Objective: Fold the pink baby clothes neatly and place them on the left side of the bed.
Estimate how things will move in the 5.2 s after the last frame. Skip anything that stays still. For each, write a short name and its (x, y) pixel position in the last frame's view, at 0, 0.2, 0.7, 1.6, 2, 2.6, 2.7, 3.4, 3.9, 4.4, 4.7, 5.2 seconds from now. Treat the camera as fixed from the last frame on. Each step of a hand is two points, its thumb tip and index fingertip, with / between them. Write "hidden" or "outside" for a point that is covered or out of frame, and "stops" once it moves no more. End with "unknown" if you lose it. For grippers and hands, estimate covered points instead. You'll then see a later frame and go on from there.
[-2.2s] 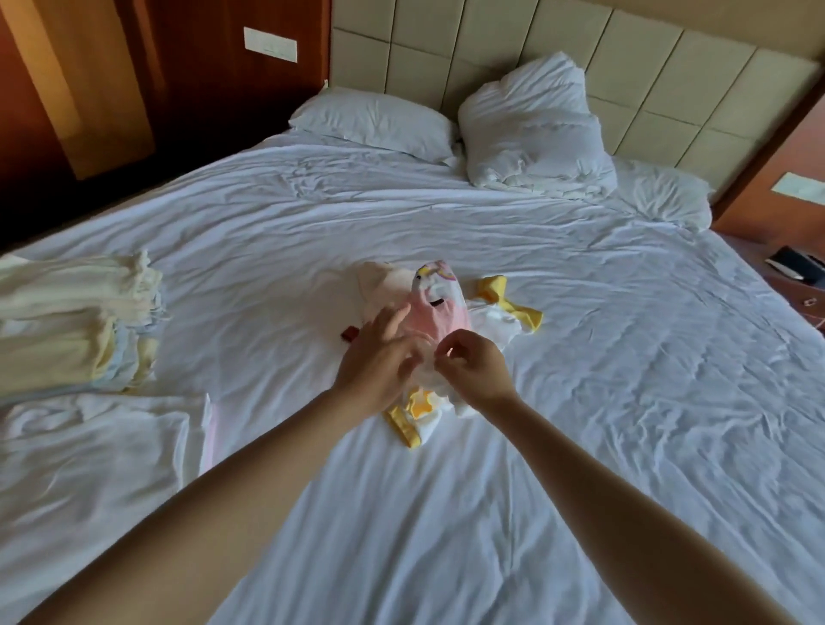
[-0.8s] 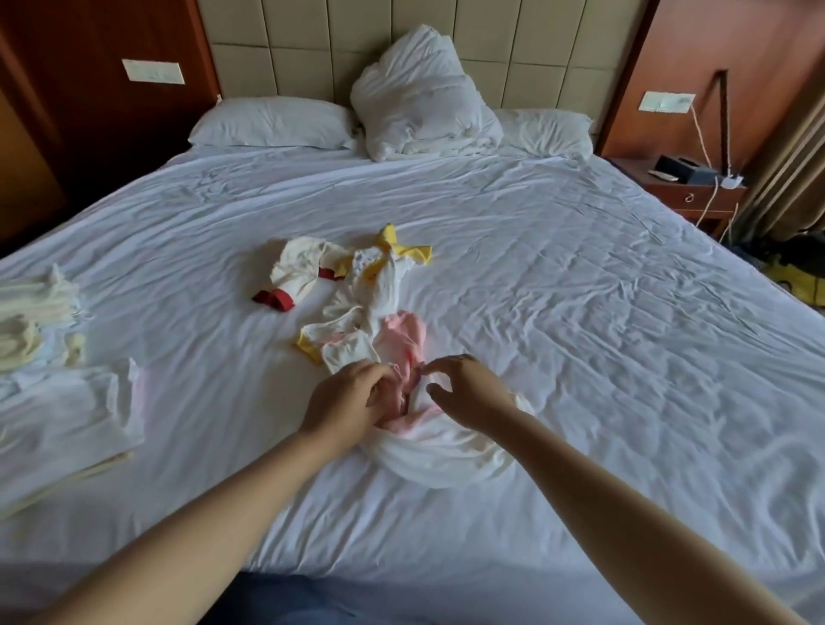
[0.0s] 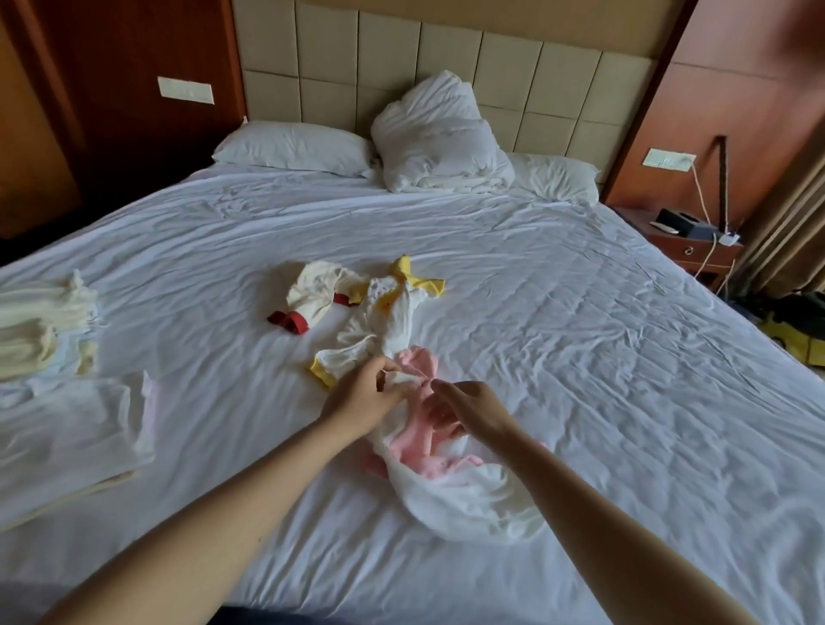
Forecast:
pink and white baby romper: (441, 461) (445, 463) (468, 449) (433, 399) (404, 494) (394, 507) (394, 507) (414, 469) (448, 420) (515, 255) (547, 178) (494, 356)
left hand: (419, 383)/(399, 379) (434, 389)/(434, 363) (444, 380)/(461, 356) (428, 382)/(411, 332) (382, 439)/(377, 451) (355, 422)/(354, 441) (357, 432)/(354, 445) (367, 383)/(366, 380) (440, 324)/(414, 333) (493, 122)/(487, 142) (498, 118)/(482, 142) (427, 406)/(431, 413)
right hand: (433, 383)/(426, 410) (434, 352)/(420, 382) (476, 349)/(456, 348) (515, 320)/(499, 314) (485, 453)/(468, 429) (467, 458)/(467, 472) (472, 455)/(474, 472) (506, 409)/(502, 411) (547, 371)/(540, 376) (640, 165)/(643, 187) (657, 136)/(648, 141) (547, 432)/(546, 435)

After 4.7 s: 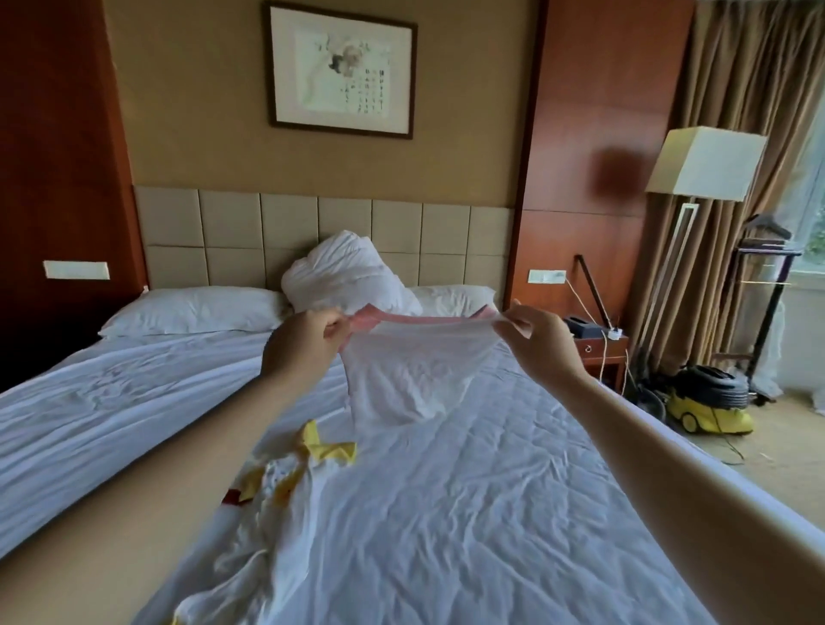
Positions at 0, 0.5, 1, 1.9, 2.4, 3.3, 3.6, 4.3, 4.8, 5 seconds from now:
pink and white baby romper: (410, 367) (400, 576) outside outside outside outside outside outside outside outside
left hand: (350, 321)/(341, 342) outside outside outside outside outside outside outside outside outside
right hand: (496, 320)/(492, 323) outside outside outside outside outside outside outside outside outside

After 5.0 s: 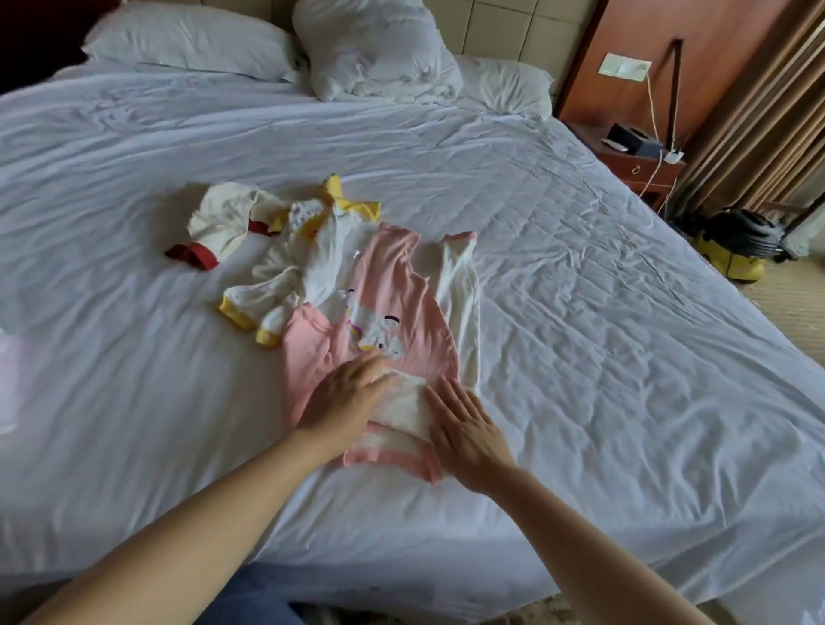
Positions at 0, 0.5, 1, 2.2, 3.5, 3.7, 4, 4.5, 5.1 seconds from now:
pink and white baby romper: (393, 348) (392, 351) (382, 354) (394, 377) (403, 356) (403, 372) (398, 409) (396, 429) (396, 386)
left hand: (365, 395)/(390, 378) (372, 407)/(391, 386) (296, 420)/(309, 366) (303, 405)/(305, 341) (323, 415)/(349, 418) (325, 441)/(344, 445) (311, 483)/(332, 495) (337, 397)/(332, 410) (359, 274)/(360, 267)
right hand: (437, 423)/(428, 381) (424, 429)/(428, 386) (334, 365)/(316, 337) (381, 340)/(372, 329) (457, 435)/(421, 422) (465, 447)/(425, 441) (472, 494)/(427, 494) (425, 407)/(405, 397) (398, 266)/(393, 258)

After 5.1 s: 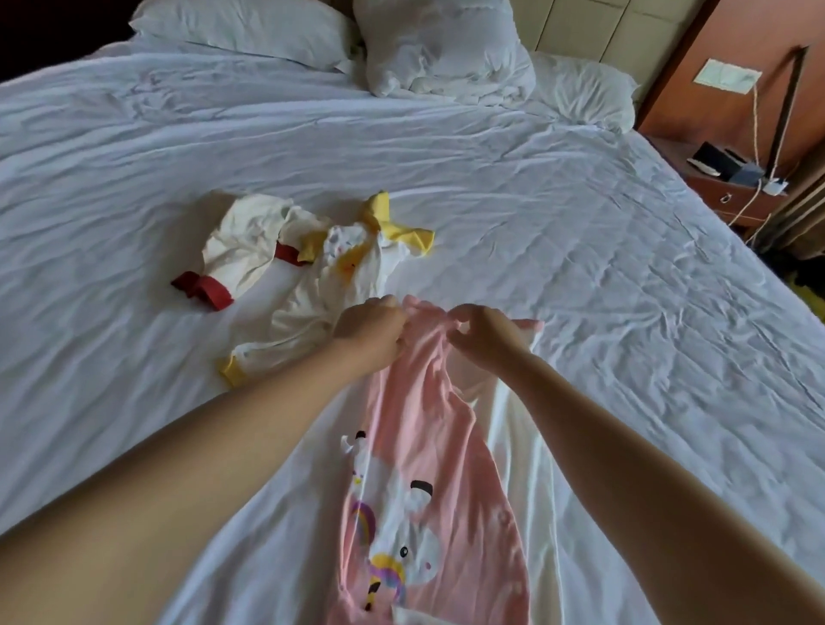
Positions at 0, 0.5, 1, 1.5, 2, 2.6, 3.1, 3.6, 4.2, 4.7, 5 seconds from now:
pink and white baby romper: (438, 496) (438, 469) (435, 491) (440, 567) (436, 567) (436, 556) (435, 570) (434, 566) (439, 517) (434, 515) (443, 511)
left hand: (404, 335)/(406, 323) (378, 293)/(382, 283) (390, 297)/(381, 291) (345, 456)/(357, 445) (370, 440)/(392, 414) (392, 427)/(384, 381) (407, 482)/(390, 413) (429, 421)/(424, 402) (488, 382)/(497, 386) (492, 391)/(488, 375) (486, 375)/(478, 375)
right hand: (455, 329)/(448, 314) (436, 310)/(431, 307) (449, 312)/(441, 297) (433, 465)/(421, 447) (431, 456)/(422, 442) (442, 440)/(459, 459) (418, 481)/(416, 433) (476, 436)/(465, 419) (500, 336)/(506, 314) (511, 338)/(523, 336) (545, 315)/(551, 316)

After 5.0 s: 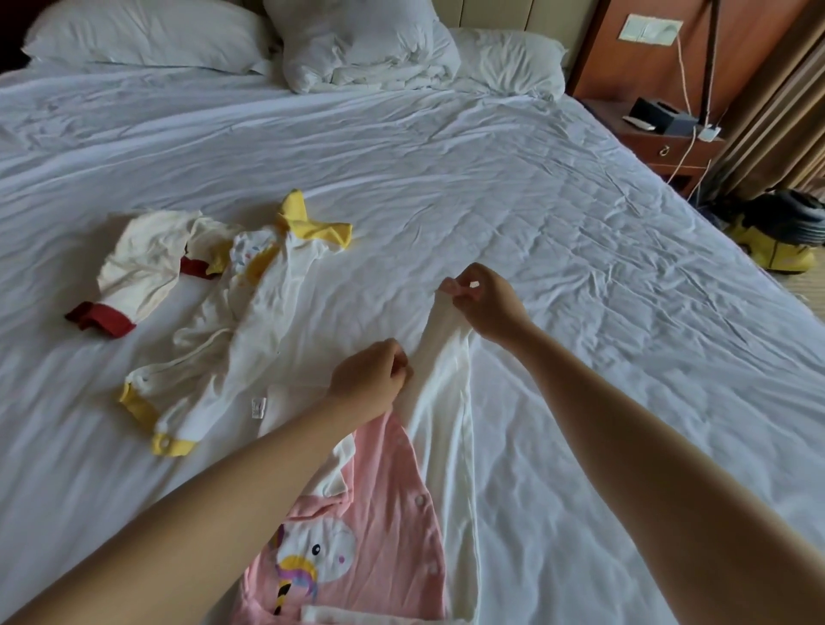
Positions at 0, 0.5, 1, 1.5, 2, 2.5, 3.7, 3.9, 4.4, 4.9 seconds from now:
pink and white baby romper: (374, 509) (374, 494) (377, 494) (371, 510) (363, 572) (370, 569) (359, 583) (359, 583) (357, 595) (355, 581)
left hand: (405, 363)/(399, 363) (438, 287)/(444, 294) (429, 279)/(429, 295) (432, 283)/(431, 295) (391, 465)/(404, 458) (428, 444)/(433, 403) outside outside outside (244, 603)/outside
right hand: (457, 292)/(461, 293) (452, 280)/(456, 281) (479, 309)/(487, 308) (493, 314)/(483, 304) (483, 475)/(467, 466) (472, 435)/(448, 393) outside outside outside (449, 582)/outside

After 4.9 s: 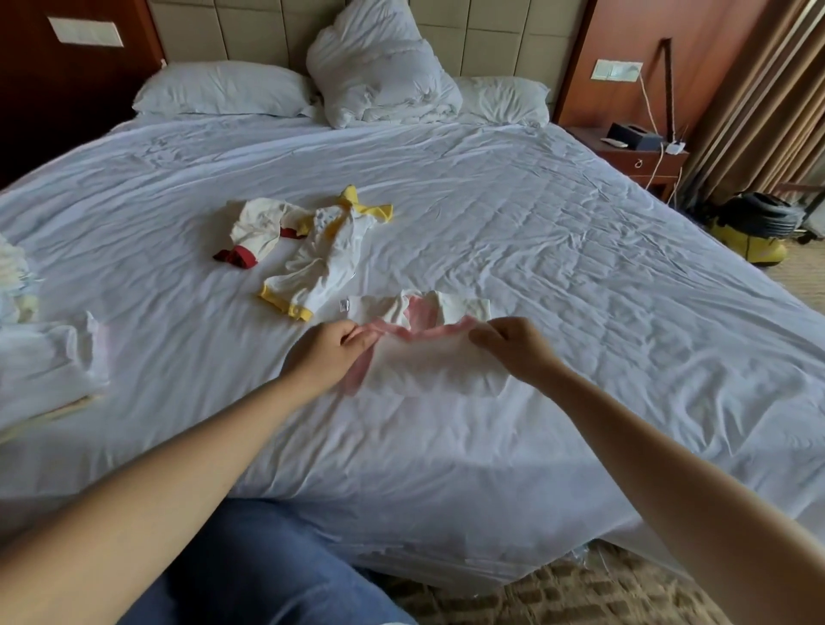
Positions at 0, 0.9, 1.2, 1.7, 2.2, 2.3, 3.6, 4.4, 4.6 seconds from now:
pink and white baby romper: (423, 350) (420, 336) (420, 324) (418, 331) (418, 331) (418, 331) (374, 315) outside outside
left hand: (374, 331)/(345, 351) (383, 293)/(378, 287) (405, 293)/(409, 285) (411, 352)/(397, 310) (386, 334)/(379, 315) (383, 330)/(367, 316) (311, 317)/(315, 272) outside outside
right hand: (475, 333)/(494, 354) (463, 294)/(464, 290) (449, 298)/(441, 282) (438, 327)/(440, 301) (459, 322)/(461, 306) (457, 326)/(461, 309) (421, 315)/(423, 281) (60, 309)/(64, 263) (15, 319)/(7, 283)

